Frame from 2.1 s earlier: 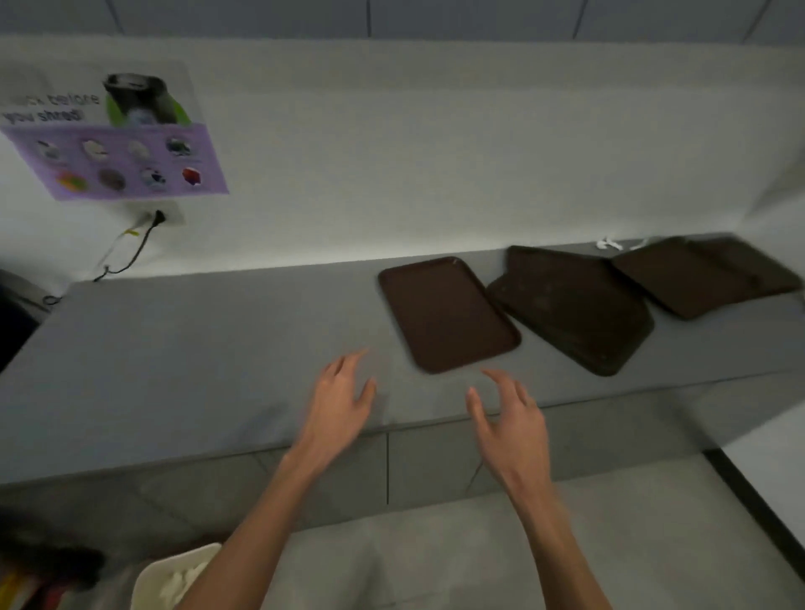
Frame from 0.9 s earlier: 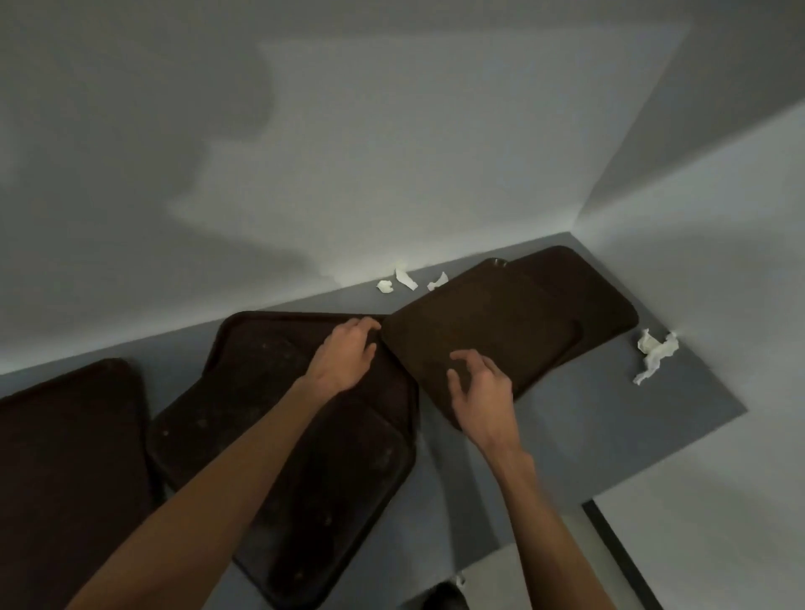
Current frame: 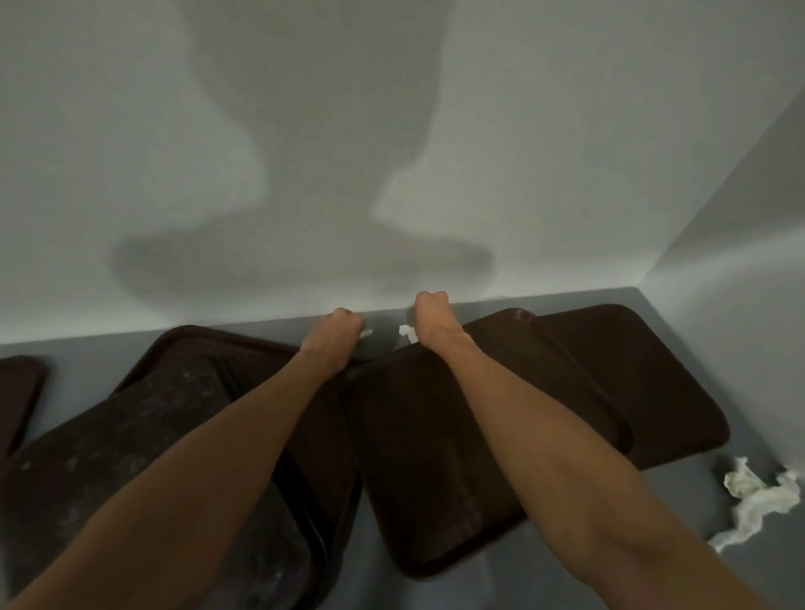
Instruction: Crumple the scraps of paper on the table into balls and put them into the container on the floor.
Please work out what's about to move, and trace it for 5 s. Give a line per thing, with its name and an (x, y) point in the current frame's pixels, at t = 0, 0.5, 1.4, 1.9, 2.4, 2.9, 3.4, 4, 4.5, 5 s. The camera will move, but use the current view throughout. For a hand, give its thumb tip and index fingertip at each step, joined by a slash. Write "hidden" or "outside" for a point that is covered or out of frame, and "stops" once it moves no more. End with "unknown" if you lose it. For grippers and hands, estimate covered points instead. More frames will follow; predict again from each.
small white paper scrap: (366, 333) (75, 434) hidden hidden hidden hidden hidden hidden hidden hidden
crumpled white paper scrap: (407, 333) (174, 433) hidden hidden outside outside hidden hidden hidden hidden
left hand: (352, 335)/(354, 332) (61, 451)/(72, 434) unknown
right hand: (423, 316)/(420, 311) (201, 426)/(162, 433) unknown

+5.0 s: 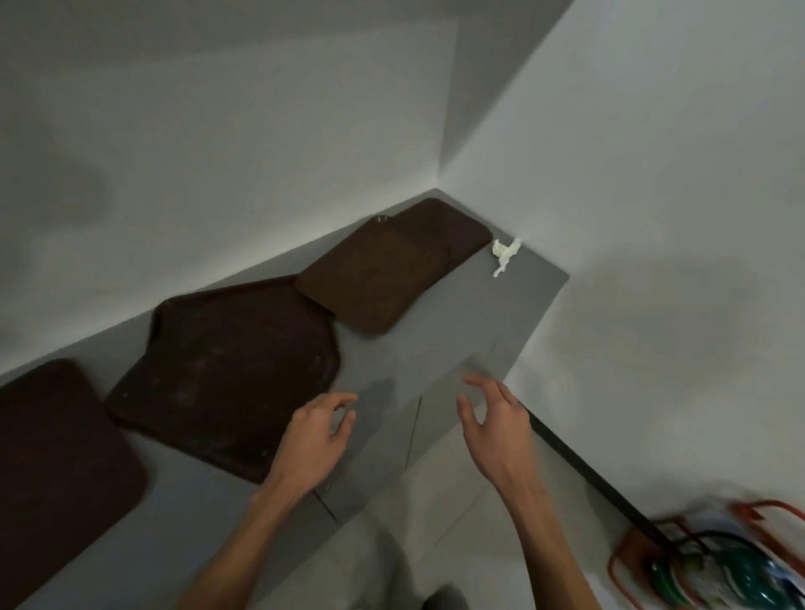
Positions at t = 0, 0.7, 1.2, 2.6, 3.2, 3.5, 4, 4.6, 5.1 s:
long twisted white paper strip: (507, 257) (507, 257) (502, 277) outside hidden hidden outside outside hidden
white paper wad: (498, 248) (498, 248) (498, 248) outside outside outside outside outside hidden
left hand: (350, 413)/(355, 397) (508, 269)/(510, 261) (496, 281)/(500, 282) outside unknown
right hand: (462, 396)/(465, 381) (551, 269)/(547, 263) (546, 261)/(540, 254) outside outside outside outside outside outside

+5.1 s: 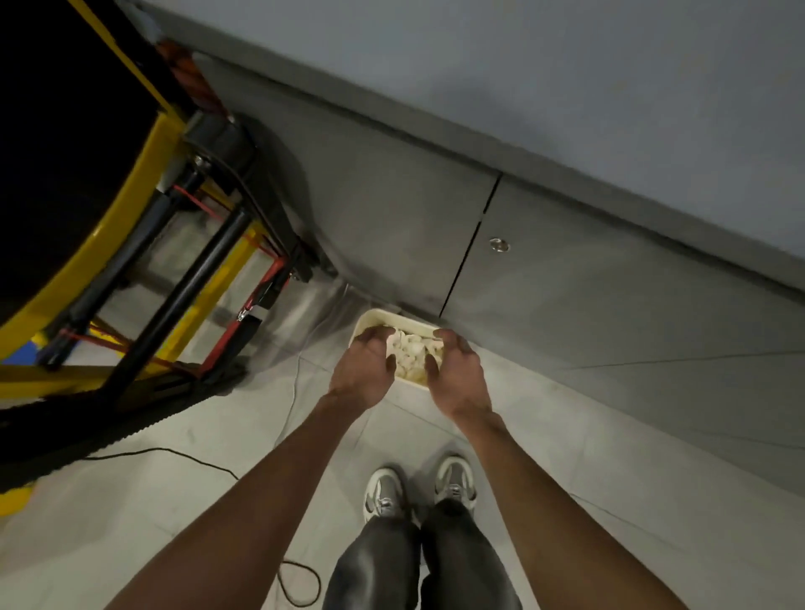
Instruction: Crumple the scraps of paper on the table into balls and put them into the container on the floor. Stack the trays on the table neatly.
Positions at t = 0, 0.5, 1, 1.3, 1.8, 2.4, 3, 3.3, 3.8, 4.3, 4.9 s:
left hand: (393, 356)/(391, 331) (530, 503)/(545, 391) unknown
right hand: (431, 356)/(437, 335) outside unknown

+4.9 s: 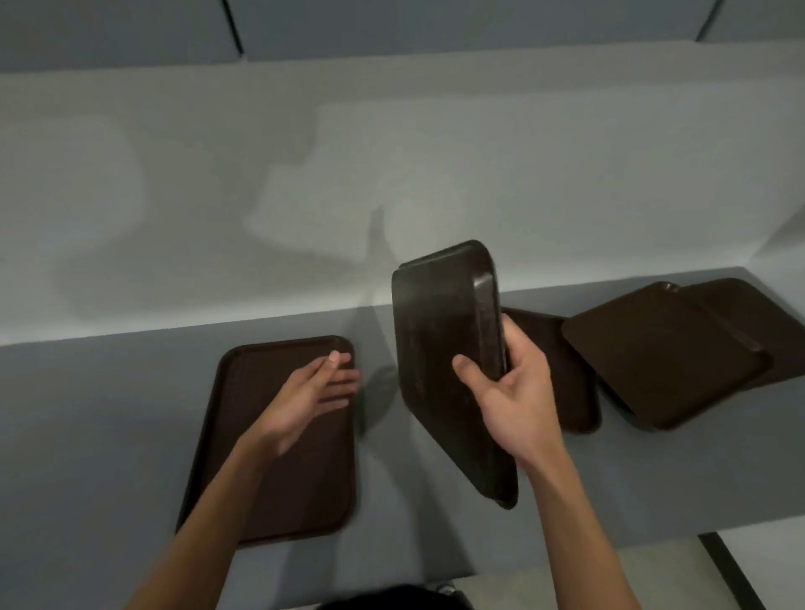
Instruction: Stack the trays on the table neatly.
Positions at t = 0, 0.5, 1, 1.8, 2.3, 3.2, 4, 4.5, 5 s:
reddish-brown tray: (277, 438) (277, 438) (277, 438) (277, 438) (272, 434) (283, 415) hidden hidden hidden
dark stained tray: (453, 365) (257, 374) (239, 424) (277, 469) (277, 434) (288, 415) (296, 406) stops
maroon textured tray: (556, 371) (556, 371) (556, 371) (556, 371) (556, 371) (556, 371) (556, 371) (495, 368) (487, 366)
left hand: (337, 358)/(349, 360) (182, 348)/(211, 354) (129, 438)/(133, 420) (187, 495)/(186, 480) (197, 460)/(187, 468) (189, 508)/(201, 473) (369, 418)/(366, 398) (416, 392)/(411, 391) (418, 399)/(406, 394)
right hand: (459, 358)/(459, 321) (241, 475)/(212, 479) (312, 419)/(333, 407) (342, 467)/(355, 447) (338, 434)/(353, 447) (362, 467)/(362, 432) (520, 423)/(536, 426) (586, 425)/(597, 419) (624, 398)/(615, 383)

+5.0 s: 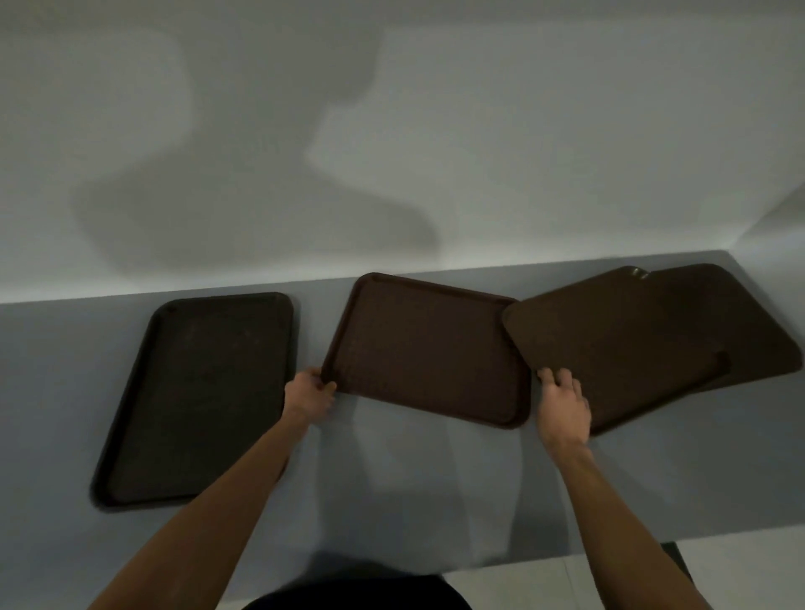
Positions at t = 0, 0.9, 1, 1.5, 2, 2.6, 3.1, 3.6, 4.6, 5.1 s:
light brown tray: (613, 346) (442, 363) (432, 369) (329, 374) (215, 408) (212, 394) (205, 393) (194, 392) stops
maroon textured tray: (428, 350) (458, 348) (458, 348) (458, 348) (458, 348) (458, 348) (458, 348) (458, 348) (429, 357) (384, 323)
left hand: (333, 389)/(323, 382) (358, 330)/(369, 354) (342, 335)/(352, 364) (175, 405)/(207, 411) (88, 453)/(91, 437) (114, 424)/(113, 402) (121, 426)/(112, 399) (197, 381)/(198, 359) (330, 353)/(328, 363) (214, 300)/(250, 304)
right hand: (553, 401)/(548, 382) (393, 458)/(399, 426) (413, 426)/(419, 411) (395, 402)/(390, 401) (268, 413)/(274, 401) (267, 393)/(282, 374) (268, 392)/(287, 365) (392, 397)/(398, 382) (528, 408)/(536, 405) (514, 338)/(512, 331)

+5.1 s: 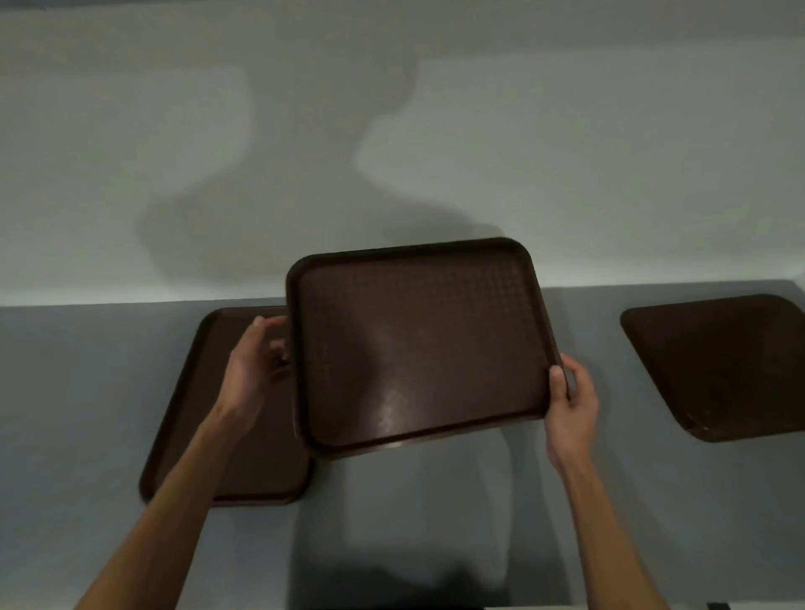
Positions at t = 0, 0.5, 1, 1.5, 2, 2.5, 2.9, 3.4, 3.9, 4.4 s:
maroon textured tray: (421, 345) (304, 344) (260, 328) (286, 386) (301, 401) (314, 393) (322, 405) (352, 405) (293, 384) (293, 384)
left hand: (263, 318)/(295, 322) (120, 331)/(135, 308) (35, 355)/(77, 353) (121, 428)/(126, 409) (146, 439)/(154, 412) (172, 427)/(169, 403) (175, 442)/(171, 417) (240, 456)/(229, 429) (416, 508)/(422, 491) (636, 443)/(628, 433)
right hand: (557, 369)/(554, 361) (363, 257)/(356, 247) (241, 331)/(257, 311) (281, 413)/(295, 398) (296, 435)/(310, 417) (303, 418)/(320, 393) (314, 439)/(333, 412) (388, 454)/(405, 431) (667, 537)/(653, 514) outside/(801, 508)

